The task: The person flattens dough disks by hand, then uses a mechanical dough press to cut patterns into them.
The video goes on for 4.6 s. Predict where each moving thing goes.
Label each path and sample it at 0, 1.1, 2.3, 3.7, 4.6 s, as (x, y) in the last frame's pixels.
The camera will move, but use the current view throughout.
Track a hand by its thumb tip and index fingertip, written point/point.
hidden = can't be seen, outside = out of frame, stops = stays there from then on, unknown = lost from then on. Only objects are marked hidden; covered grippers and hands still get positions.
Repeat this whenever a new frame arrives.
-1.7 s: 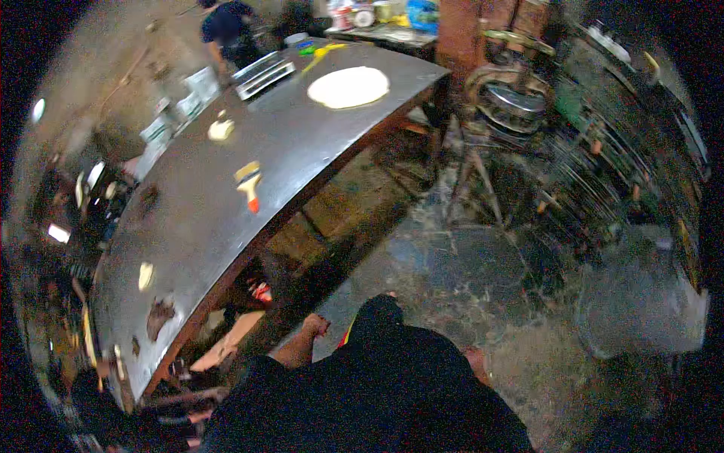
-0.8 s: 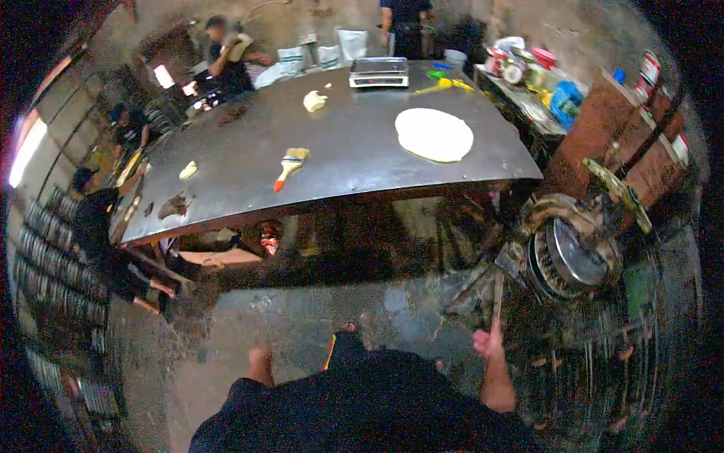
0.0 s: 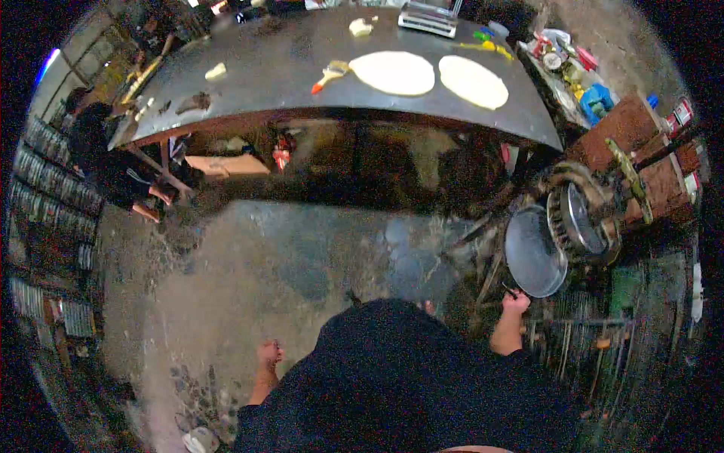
round metal pan with handle: (535, 251) (235, 151) (257, 87) stops
brush with orange-tipped handle: (330, 75) (330, 75) (262, 77) (328, 58) (331, 49)
small lump of dough pieces: (215, 71) (215, 71) (215, 71) (215, 71) (178, 58)
left hand: (281, 344)/(279, 348) (198, 185)/(199, 185) (231, 91)/(227, 90) (201, 69)/(204, 72) (171, 57)/(170, 55)
right hand: (520, 292)/(521, 289) (324, 139)/(321, 141) (250, 66)/(254, 67) (305, 51)/(307, 40) (298, 89)/(302, 87)

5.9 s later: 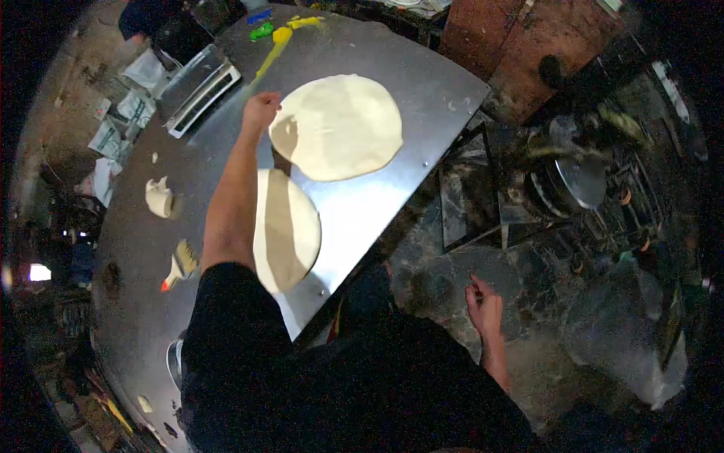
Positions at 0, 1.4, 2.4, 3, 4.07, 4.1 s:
large flat dough disk: (336, 127) (325, 265) (197, 371) (209, 373) stops
left hand: (280, 98)/(274, 95) (271, 350)/(272, 314) outside (205, 398)/(192, 402) (220, 394)/(198, 393) (221, 394)/(198, 394)
right hand: (468, 289)/(474, 278) (365, 262)/(338, 242) (207, 407)/(193, 408) (200, 369)/(179, 363) (176, 380)/(166, 357) (180, 379)/(169, 358)

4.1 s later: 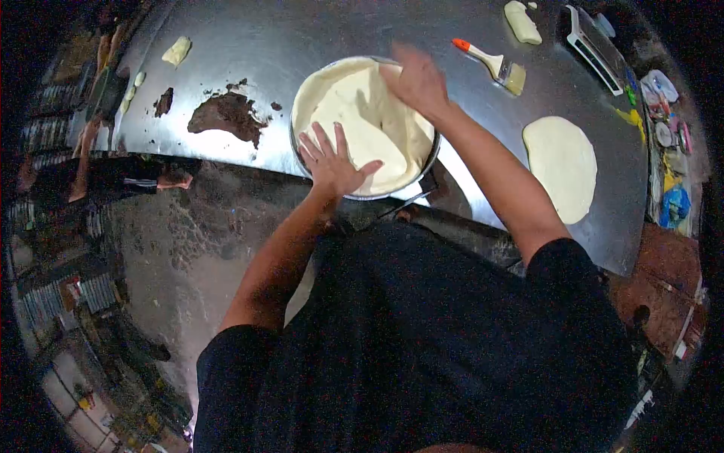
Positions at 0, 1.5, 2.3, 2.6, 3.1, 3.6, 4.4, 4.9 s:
round metal pan with handle: (365, 128) (365, 128) (365, 128) (365, 128) (382, 135) (392, 230) (504, 355) (556, 356)
large flat dough disk: (363, 127) (374, 123) (380, 127) (381, 129) (382, 137) (392, 237) (505, 359) (557, 356)
left hand: (381, 165)/(336, 124) (357, 105)/(343, 78) (350, 116)/(342, 89) (393, 152)/(385, 122) (381, 164)/(367, 137) (324, 223)/(334, 223) (496, 321)/(493, 315) (568, 329)/(562, 326)
right hand: (378, 93)/(394, 65) (395, 119)/(388, 86) (356, 145)/(352, 106) (397, 120)/(393, 92) (447, 160)/(475, 154) (424, 273)/(430, 281) (500, 396)/(495, 396) (544, 387)/(542, 385)

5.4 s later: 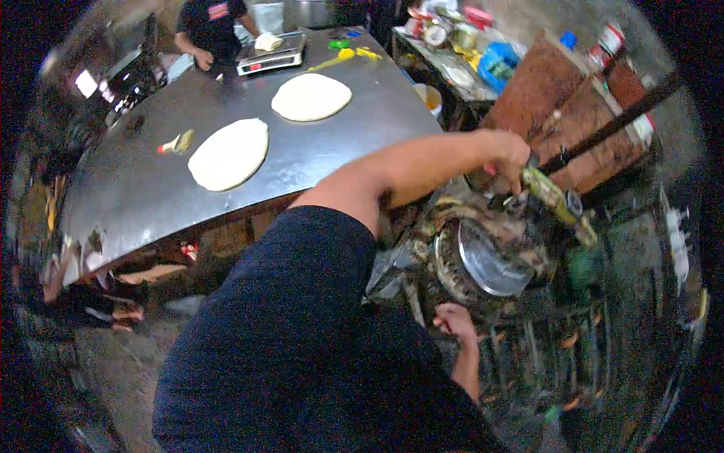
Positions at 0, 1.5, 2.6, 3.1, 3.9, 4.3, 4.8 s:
round metal pan with handle: hidden hidden hidden hidden hidden (433, 267) (373, 305)
long metal dough press lever: (611, 128) (530, 308) (514, 298) (594, 196) hidden (591, 43) (591, 43)
left hand: (515, 199)/(499, 173) (521, 147)/(500, 142) (521, 140)/(513, 139) unknown
right hand: (453, 302)/(447, 308) outside (390, 440)/(389, 450) unknown

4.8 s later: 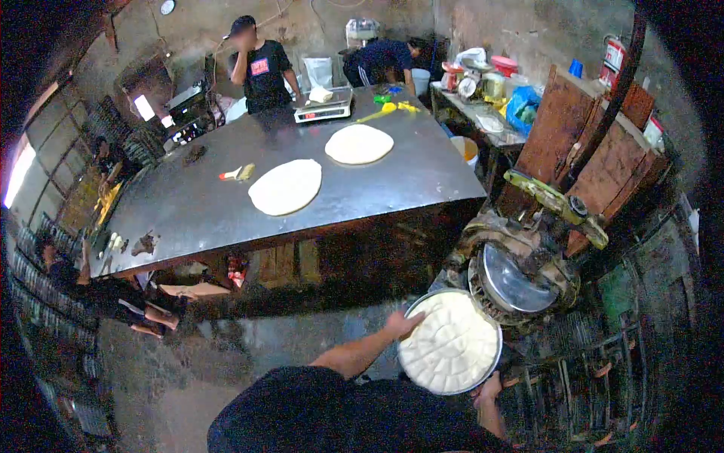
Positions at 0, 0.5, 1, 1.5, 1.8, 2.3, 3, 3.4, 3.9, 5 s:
round metal pan with handle: (449, 342) (294, 317) (216, 293) (209, 298) (209, 290) (207, 289) (202, 285) (212, 293) (200, 284) (202, 283)
large flat dough disk: (448, 342) (298, 316) (222, 295) (212, 300) (214, 293) (212, 291) (209, 287) (216, 295) (206, 287) (207, 286)
left hand: (422, 314)/(409, 320) (249, 313)/(251, 316) (181, 309)/(188, 311) (177, 324)/(180, 324) (176, 322)/(184, 323) (169, 312)/(176, 315) (173, 319)/(180, 318) (180, 322)/(188, 326) (173, 322)/(185, 322) (177, 325)/(189, 329)
right hand: (496, 368)/(483, 369) (366, 324)/(361, 330) (274, 273)/(277, 285) (259, 262)/(264, 273) (259, 257)/(262, 268) (264, 263)/(268, 274) (253, 247)/(257, 259) (261, 258)/(264, 268) (244, 242)/(251, 251) (246, 244)/(249, 250)

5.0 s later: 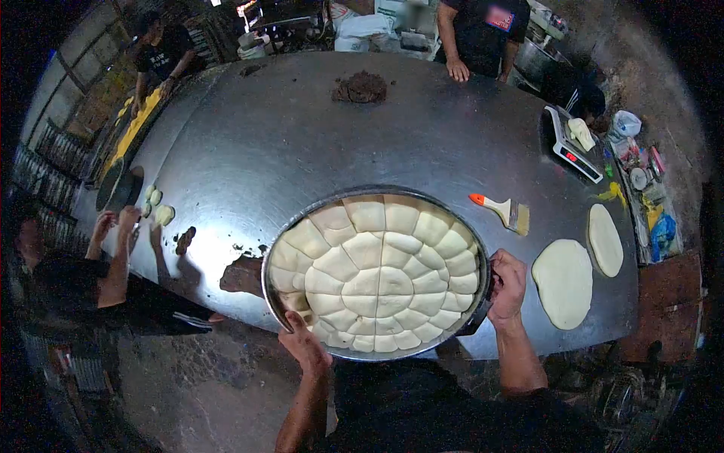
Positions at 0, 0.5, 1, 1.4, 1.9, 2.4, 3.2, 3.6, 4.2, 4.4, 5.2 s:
round metal pan with handle: (377, 273) (381, 246) (238, 148) (234, 161) (240, 161) (262, 97) (436, 298) (431, 300) (441, 313) (439, 313) (430, 311)
brush with orange-tipped handle: (503, 211) (503, 211) (503, 211) (503, 211) (503, 211) (503, 211) (503, 211) (550, 246) (548, 277) (428, 353) (513, 306)
large flat dough disk: (377, 275) (355, 236) hidden hidden hidden (280, 163) (256, 167) stops
left hand: (285, 312)/(294, 308) (279, 274)/(285, 268) (250, 170)/(225, 149) (218, 176)/(224, 168) (233, 188)/(239, 182) (244, 198)/(234, 197) (390, 307)/(368, 286) (385, 325)/(367, 312) (383, 331)/(372, 320) (380, 327)/(368, 316) (373, 326)/(362, 318)
right hand: (500, 264)/(498, 276) (502, 241)/(500, 246) (258, 172)/(286, 164) (222, 198)/(232, 187) (237, 206)/(241, 197) (298, 132)/(316, 127) (528, 331)/(539, 312) (531, 254)/(533, 236) (531, 263)/(531, 252) (425, 334)/(422, 326) (497, 316)/(499, 308)

